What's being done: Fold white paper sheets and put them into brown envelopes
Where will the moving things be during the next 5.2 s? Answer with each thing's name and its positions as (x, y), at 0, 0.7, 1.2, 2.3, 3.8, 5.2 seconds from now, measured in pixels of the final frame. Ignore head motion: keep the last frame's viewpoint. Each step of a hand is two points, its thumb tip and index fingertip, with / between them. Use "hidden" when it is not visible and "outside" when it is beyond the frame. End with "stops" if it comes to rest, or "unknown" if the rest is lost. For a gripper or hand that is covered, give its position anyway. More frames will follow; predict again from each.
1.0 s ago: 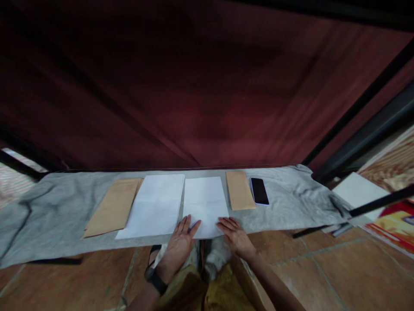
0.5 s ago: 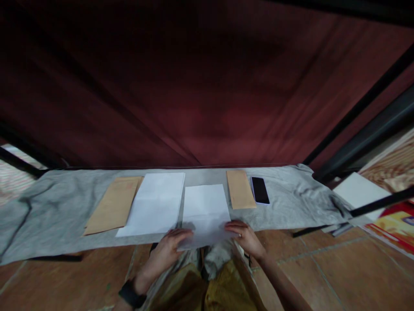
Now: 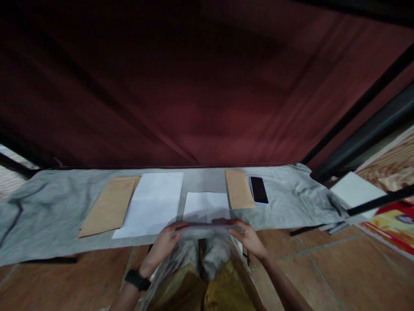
white paper sheet: (206, 217) (207, 208) (207, 209) (206, 209) (205, 210) (206, 213)
left hand: (182, 231)/(189, 228) (186, 216)/(184, 210) (186, 215)/(184, 208) (208, 211)/(207, 202) (216, 208)/(211, 196) (207, 230)/(209, 217)
right hand: (230, 229)/(227, 226) (231, 217)/(229, 221) (230, 217)/(229, 220) (205, 220)/(204, 207) (220, 221)/(221, 208) (228, 230)/(220, 222)

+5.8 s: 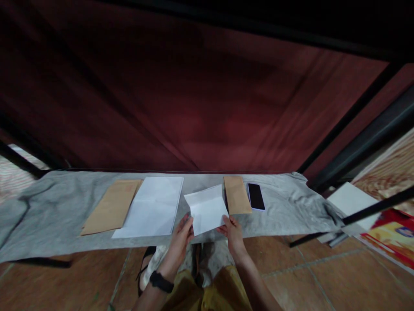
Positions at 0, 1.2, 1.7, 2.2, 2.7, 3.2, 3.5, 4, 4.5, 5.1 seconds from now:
left hand: (191, 219)/(188, 214) (217, 209)/(215, 200) (203, 203)/(199, 194) (220, 203)/(220, 195) (203, 201)/(201, 192) (200, 235)/(204, 222) (200, 233)/(205, 221) (196, 231)/(205, 221) (192, 233)/(196, 228) (191, 218)/(192, 222)
right hand: (224, 215)/(222, 219) (209, 228)/(209, 217) (208, 226)/(208, 215) (209, 227)/(208, 219) (208, 226)/(208, 215) (210, 226)/(208, 214) (211, 226)/(208, 215) (212, 232)/(209, 218) (220, 227)/(215, 227) (222, 221)/(220, 222)

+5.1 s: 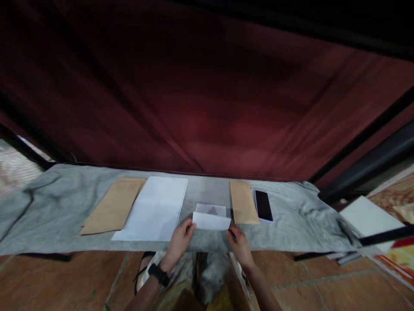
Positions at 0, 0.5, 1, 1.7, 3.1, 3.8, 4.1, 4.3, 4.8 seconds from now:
left hand: (195, 224)/(195, 228) (192, 238)/(198, 235) (195, 219)/(195, 216) (196, 217)/(195, 216) (209, 232)/(210, 219) (205, 233)/(209, 218) (208, 228)/(208, 215) (213, 221)/(214, 209) (207, 223)/(206, 210)
right hand: (227, 231)/(224, 231) (225, 238)/(220, 234) (226, 222)/(225, 227) (225, 222)/(226, 223) (214, 228)/(214, 215) (210, 223)/(209, 213) (213, 224)/(211, 212) stops

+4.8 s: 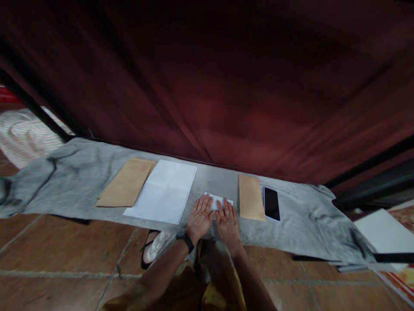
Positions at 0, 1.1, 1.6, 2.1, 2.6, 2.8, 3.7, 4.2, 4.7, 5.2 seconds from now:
left hand: (212, 212)/(212, 199) (214, 213)/(215, 200) (212, 212)/(212, 199) (224, 213)/(225, 201) (213, 210)/(213, 198) (212, 210)/(212, 197) (212, 210)/(212, 197) (215, 211)/(213, 197) (212, 209)/(208, 195) (213, 224)/(216, 211)
right hand: (218, 215)/(218, 203) (218, 215)/(219, 204) (219, 213)/(220, 202) (220, 215)/(221, 201) (218, 211)/(220, 200) (218, 211)/(221, 200) (222, 218)/(229, 207) (218, 218)/(223, 207) stops

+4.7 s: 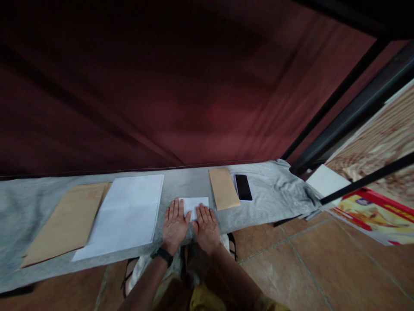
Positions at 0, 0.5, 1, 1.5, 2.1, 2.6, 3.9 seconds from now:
white paper sheet: (193, 210) (192, 209) (192, 210) (193, 210) (193, 210) (193, 210) (191, 197)
left hand: (189, 213)/(182, 201) (191, 228)/(192, 214) (190, 227)/(187, 213) (193, 216)/(192, 204) (194, 217)/(192, 204) (191, 217)/(192, 204) (179, 210)/(174, 201)
right hand: (193, 222)/(197, 208) (195, 222)/(197, 208) (195, 223)/(197, 209) (195, 222)/(197, 209) (201, 220)/(202, 209) (197, 214)/(199, 203) (202, 199)/(203, 201)

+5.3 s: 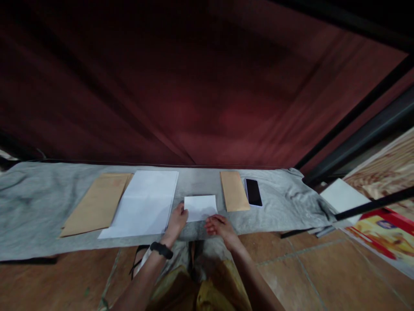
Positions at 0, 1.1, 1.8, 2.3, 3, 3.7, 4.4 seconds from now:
left hand: (186, 211)/(189, 207) (201, 212)/(195, 200) (201, 218)/(199, 205) (197, 228)/(191, 213) (194, 223)/(192, 211) (191, 203)/(190, 205) (194, 205)/(190, 210)
right hand: (210, 216)/(207, 222) (206, 213)/(204, 202) (205, 212)/(204, 202) (205, 212)/(205, 202) (206, 216)/(209, 204) (203, 225)/(202, 209) (212, 202)/(210, 192)

